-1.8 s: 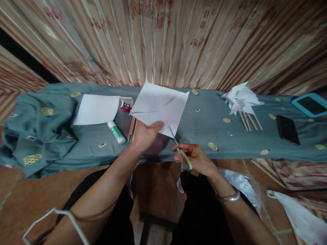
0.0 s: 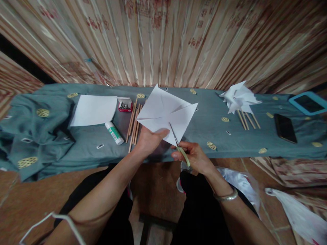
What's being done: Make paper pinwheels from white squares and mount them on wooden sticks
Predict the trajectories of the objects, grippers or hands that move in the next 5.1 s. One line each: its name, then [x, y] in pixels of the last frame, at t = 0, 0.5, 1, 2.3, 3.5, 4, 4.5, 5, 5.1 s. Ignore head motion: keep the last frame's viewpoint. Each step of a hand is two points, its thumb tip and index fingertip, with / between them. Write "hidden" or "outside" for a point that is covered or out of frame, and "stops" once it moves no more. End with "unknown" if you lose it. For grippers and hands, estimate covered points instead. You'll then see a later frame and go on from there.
white paper square with diagonal cuts: [167, 114] [169, 116] [168, 117] [166, 120] [172, 127] stops
green-handled scissors: [179, 146] [180, 146] [180, 145] [201, 132] [204, 126] stops
green and white glue stick: [114, 133] [114, 133] [114, 133] [114, 133] [114, 133] [114, 133] [111, 130] [149, 112] [171, 107]
white glue stick cap: [108, 125] [108, 125] [108, 125] [108, 125] [108, 125] [108, 125] [106, 126] [134, 109] [157, 105]
left hand: [170, 130]/[163, 121] [170, 132]/[165, 124] [171, 133]/[167, 126] [171, 130]/[167, 121] [161, 142]/[167, 133] [162, 146]/[167, 136] [163, 149]/[167, 139] unknown
right hand: [170, 157]/[172, 152] [170, 156]/[172, 152] [170, 154]/[172, 151] [201, 139]/[211, 128] [165, 128]/[162, 119] [148, 123]/[145, 117] [108, 143]/[109, 127] [149, 115]/[149, 110] [170, 108]/[171, 105]

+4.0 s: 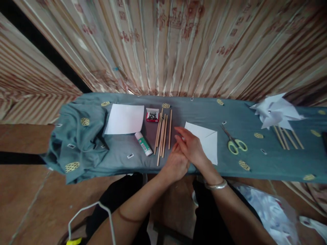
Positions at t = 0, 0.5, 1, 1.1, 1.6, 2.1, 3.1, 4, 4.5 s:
green and white glue stick: [144, 144] [141, 139] [188, 128] [211, 124] [216, 136] [223, 135] [211, 134] [209, 136] [211, 137]
white glue stick cap: [138, 136] [137, 135] [173, 125] [195, 120] [203, 137] [186, 136] hidden hidden hidden
right hand: [178, 136]/[174, 128] [141, 153]/[141, 137] [193, 135]/[191, 128] [215, 128]/[214, 123] [220, 135]/[216, 134] [219, 133]/[219, 136] [204, 137]/[206, 136] [202, 140]/[203, 138] [203, 141]/[204, 138]

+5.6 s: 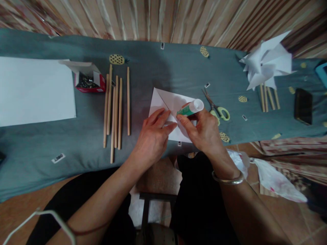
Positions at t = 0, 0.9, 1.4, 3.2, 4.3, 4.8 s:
green and white glue stick: [190, 109] [188, 107] [185, 108] [159, 125] [78, 138] [75, 134]
white glue stick cap: hidden hidden hidden [140, 129] [59, 124] [61, 120]
left hand: [165, 131]/[176, 125] [166, 131]/[177, 125] [166, 131]/[177, 125] [132, 114]/[144, 105] [77, 127]/[57, 100] [174, 146]/[178, 134]
right hand: [178, 116]/[182, 112] [177, 114]/[180, 111] [175, 115]/[177, 111] [155, 135]/[154, 121] [189, 147]/[187, 132] [190, 147]/[187, 131]

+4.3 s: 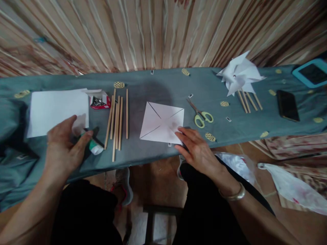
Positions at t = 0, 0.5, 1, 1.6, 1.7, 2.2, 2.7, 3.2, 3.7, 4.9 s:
left hand: [90, 133]/[79, 115] [164, 146]/[167, 136] [164, 140]/[166, 136] [164, 142]/[170, 136] [165, 143]/[170, 138] [164, 141]/[167, 139] [164, 141]/[167, 139] [164, 141]/[167, 139] [164, 142]/[167, 139] [161, 143]/[166, 139]
right hand: [177, 146]/[175, 134] [177, 146]/[174, 132] [182, 135]/[175, 129] [170, 129]/[167, 130] [169, 129]/[166, 130] [168, 128]/[165, 130] [167, 128]/[166, 130] [167, 128]/[166, 129] [167, 129]/[163, 125] [176, 113]/[171, 103]

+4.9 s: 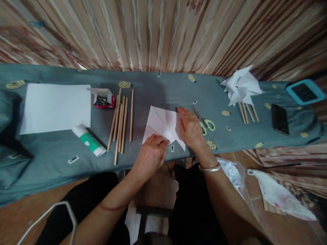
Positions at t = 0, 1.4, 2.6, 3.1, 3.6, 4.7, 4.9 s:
white paper square with diagonal cuts: [165, 127] [162, 135] [160, 133] stops
left hand: [165, 148]/[169, 144] [166, 158]/[169, 154] [162, 157]/[165, 155] [163, 157]/[165, 156] [162, 157]/[164, 156] stops
right hand: [181, 120]/[177, 109] [185, 145]/[176, 141] [166, 143]/[165, 144] [166, 142]/[165, 143] [166, 143]/[164, 143] [165, 145]/[157, 139] [166, 145]/[158, 139]

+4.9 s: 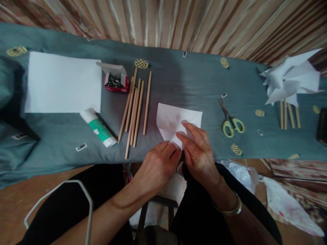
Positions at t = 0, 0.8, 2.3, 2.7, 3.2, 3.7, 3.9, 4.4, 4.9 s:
white paper square with diagonal cuts: [178, 126] [179, 128] [183, 132] [190, 130] [188, 129] stops
left hand: [178, 156]/[179, 157] [176, 155]/[178, 155] [182, 163]/[185, 157] [187, 161]/[195, 148] [187, 161]/[191, 155] [187, 161]/[188, 158] [187, 160]/[188, 158] stops
right hand: [184, 143]/[175, 135] [201, 122]/[193, 107] [206, 150]/[199, 143] [202, 149]/[198, 151] [196, 144]/[192, 145] [194, 143]/[192, 143] [194, 143]/[191, 143] [194, 142]/[190, 141] [194, 142]/[188, 139]

